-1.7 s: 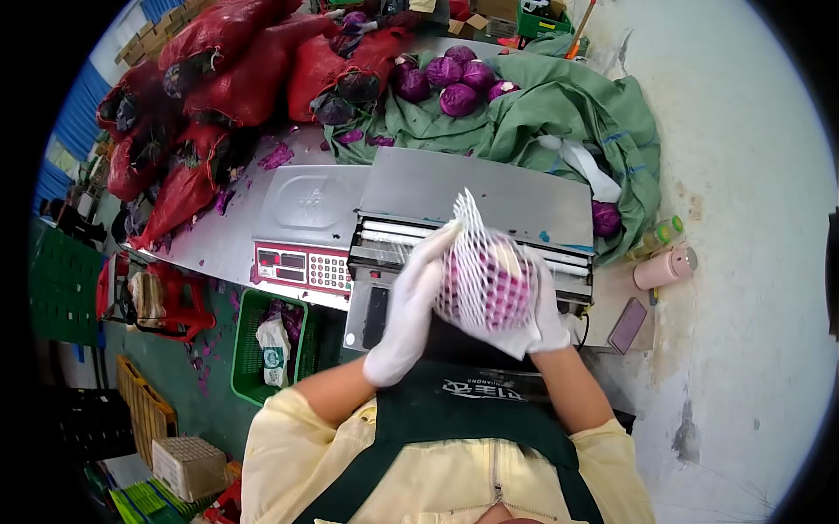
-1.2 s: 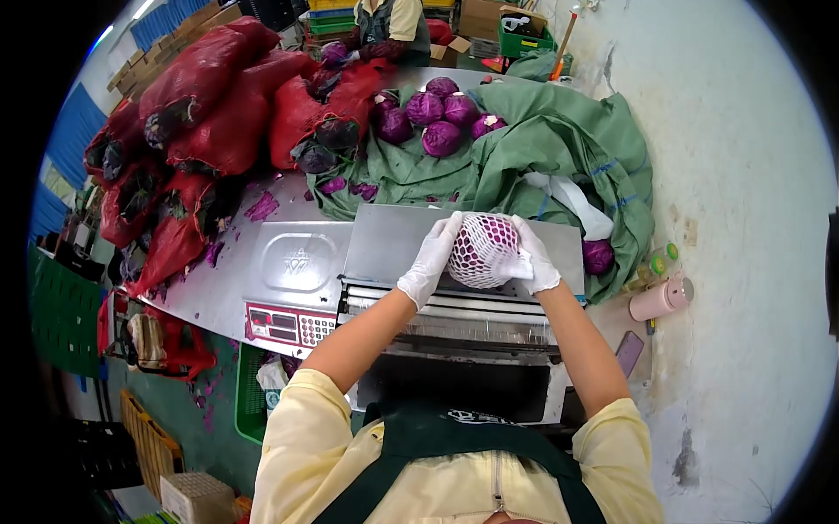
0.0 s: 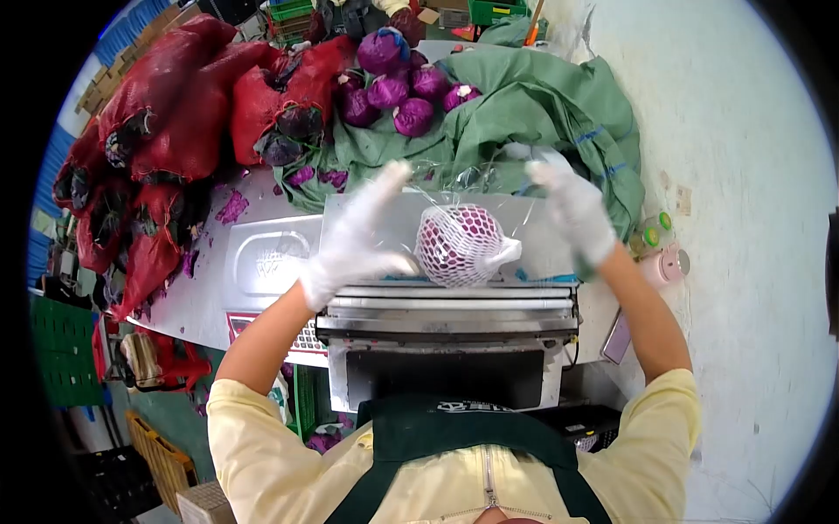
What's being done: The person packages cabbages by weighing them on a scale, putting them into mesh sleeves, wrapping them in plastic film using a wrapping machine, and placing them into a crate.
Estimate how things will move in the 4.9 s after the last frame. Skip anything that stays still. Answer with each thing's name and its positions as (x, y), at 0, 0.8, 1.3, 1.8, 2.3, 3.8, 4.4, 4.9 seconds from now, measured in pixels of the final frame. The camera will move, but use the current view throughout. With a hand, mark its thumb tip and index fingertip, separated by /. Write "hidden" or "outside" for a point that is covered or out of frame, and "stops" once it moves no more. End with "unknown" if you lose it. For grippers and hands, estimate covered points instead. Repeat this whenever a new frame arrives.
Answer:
red cabbage in white mesh sleeve: (459, 245) (473, 415) (486, 442) (472, 426) (457, 482) (579, 466) hidden hidden
large red cabbage: (383, 52) (383, 52) (383, 52) (383, 52) (383, 52) (383, 52) (383, 52) (328, 106)
clear plastic film sheet: (465, 196) (453, 390) (473, 435) (467, 423) (453, 473) (575, 461) hidden hidden
left hand: (409, 266)/(405, 184) (443, 418)/(456, 404) (382, 426)/(395, 438) (460, 409)/(463, 410) (505, 438)/(508, 437) (531, 482)/(534, 470) (288, 171)/(292, 174) (347, 100)/(315, 135)
right hand: (548, 197)/(537, 175) (514, 414)/(489, 400) (564, 411)/(552, 426) (477, 422)/(474, 409) (488, 442)/(473, 424) (593, 463)/(593, 461) (562, 381)/(555, 380) (559, 366)/(549, 366)

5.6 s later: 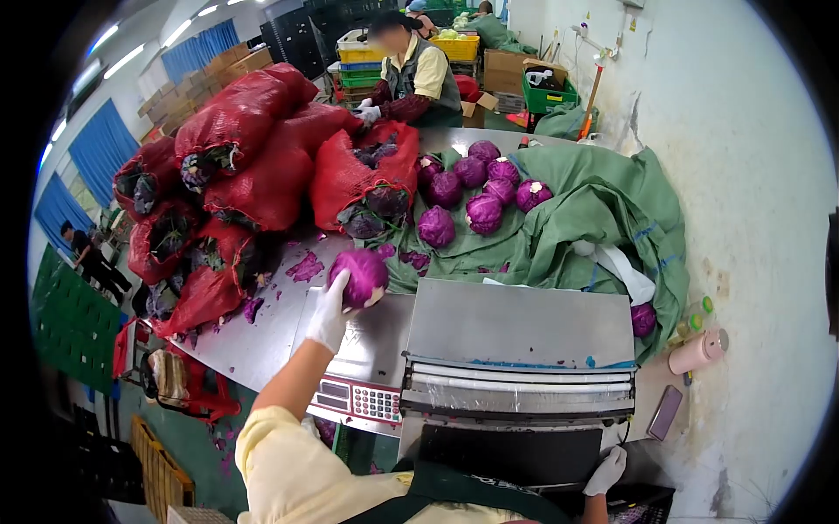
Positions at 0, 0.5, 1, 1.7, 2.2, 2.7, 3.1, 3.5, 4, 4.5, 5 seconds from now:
large red cabbage: (358, 278) (367, 310) (364, 336) (364, 336) (364, 336) (364, 336) (364, 336) (317, 373) (321, 462) (475, 508) (562, 341)
white foam mesh sleeve: hidden hidden (616, 259) (550, 436) outside (394, 422) (362, 324) (324, 371) (330, 456) (475, 500) (560, 339)
left hand: (348, 270)/(347, 270) (384, 335)/(348, 306) (353, 362)/(313, 336) (503, 401)/(487, 369) (474, 477)/(469, 475) (343, 413)/(349, 412) (323, 341)/(321, 343) (292, 349)/(317, 342) (283, 389)/(337, 409) (418, 488)/(441, 474) (539, 313)/(547, 301)
right hand: (617, 448)/(608, 452) (668, 337)/(666, 330) (631, 251)/(633, 246) (579, 442)/(571, 432) (491, 478)/(486, 462) (425, 424)/(430, 421) (378, 297)/(385, 297) (324, 327)/(331, 338) (313, 434)/(306, 427) (513, 468)/(478, 463) (598, 317)/(577, 316)

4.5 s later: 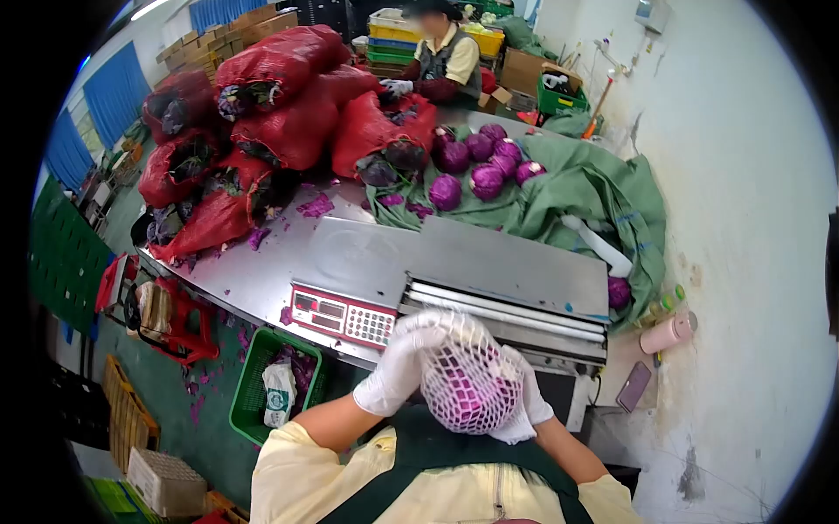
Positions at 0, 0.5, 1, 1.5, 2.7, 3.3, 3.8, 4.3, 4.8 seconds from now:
large red cabbage: (471, 385) (550, 257) (541, 266) (534, 253) (533, 354) (524, 384) (533, 402) (509, 420) (533, 431)
white foam mesh sleeve: (471, 380) (548, 258) (542, 267) (534, 253) (533, 354) (524, 384) (533, 402) (511, 418) (533, 431)
clear plastic film sheet: hidden hidden hidden hidden (530, 325) (521, 377) (536, 401) (513, 420) (540, 430)
left hand: (429, 330)/(451, 320) (534, 220)/(541, 220) (530, 222)/(528, 236) (442, 283)/(465, 268) (528, 311)/(531, 343) (458, 374)/(459, 368) (458, 379)/(465, 393) (506, 414)/(506, 416) (586, 398)/(582, 397)
right hand: (508, 348)/(475, 346) (581, 244)/(563, 239) (567, 234)/(548, 237) (603, 321)/(591, 298) (567, 347)/(547, 348) (568, 404)/(556, 408) (598, 403)/(582, 416) (516, 428)/(517, 408) (549, 406)/(540, 395)

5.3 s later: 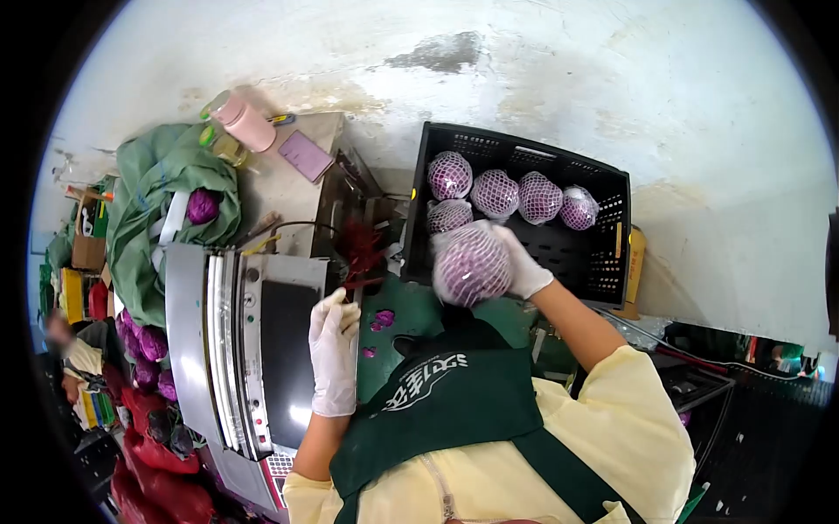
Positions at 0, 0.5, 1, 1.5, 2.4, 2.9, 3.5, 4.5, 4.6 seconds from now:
large red cabbage: (472, 265) (494, 233) (471, 328) hidden hidden hidden hidden hidden hidden
small red cabbage: (169, 384) (169, 384) (169, 384) (185, 430) (262, 521) outside outside (208, 420) (210, 418)
white foam mesh sleeve: (472, 265) (494, 233) (471, 328) hidden hidden hidden hidden hidden hidden
clear plastic film sheet: (472, 265) (494, 233) (471, 328) hidden hidden hidden hidden hidden hidden
left hand: (333, 306)/(338, 292) (347, 319)/(356, 313) (262, 487)/(254, 479) (191, 427)/(174, 441) (249, 523)/outside outside outside (198, 430)/(207, 419) (202, 432)/(208, 423)
right hand: (483, 229)/(454, 238) (521, 222)/(512, 221) (345, 311)/(337, 299) (314, 321)/(313, 316) (331, 322)/(336, 318) (347, 321)/(348, 307) (339, 328)/(340, 315) (199, 430)/(189, 401) (199, 424)/(190, 394)

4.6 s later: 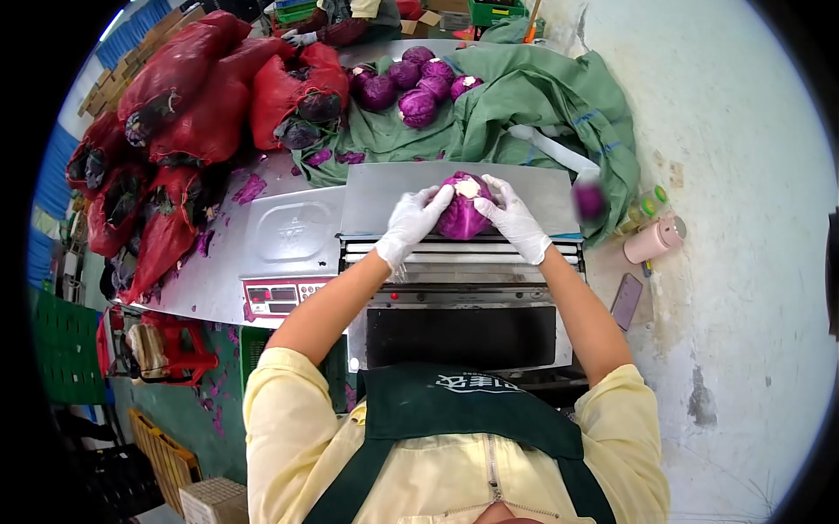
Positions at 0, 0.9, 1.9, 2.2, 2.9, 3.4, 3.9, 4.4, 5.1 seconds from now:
small red cabbage: (463, 206) (464, 194) (471, 332) (468, 337) (495, 425) outside outside outside outside
clear plastic film sheet: hidden (468, 221) (465, 316) (461, 336) (494, 425) outside outside outside outside
left hand: (445, 191)/(434, 188) (384, 216)/(385, 201) (443, 326)/(454, 336) (404, 339)/(405, 342) (486, 439)/(480, 424) outside unknown
right hand: (476, 202)/(489, 177) (558, 205)/(559, 208) (512, 330)/(490, 343) (519, 354)/(507, 360) (469, 417)/(462, 430) outside outside outside outside

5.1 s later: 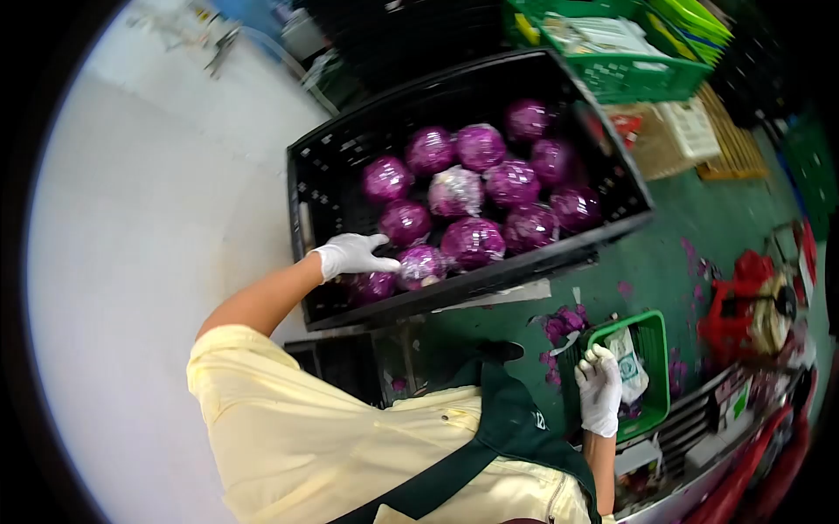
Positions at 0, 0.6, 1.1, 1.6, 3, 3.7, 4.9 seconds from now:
left hand: (397, 269)/(388, 234) (677, 510)/(687, 504) outside outside outside outside outside

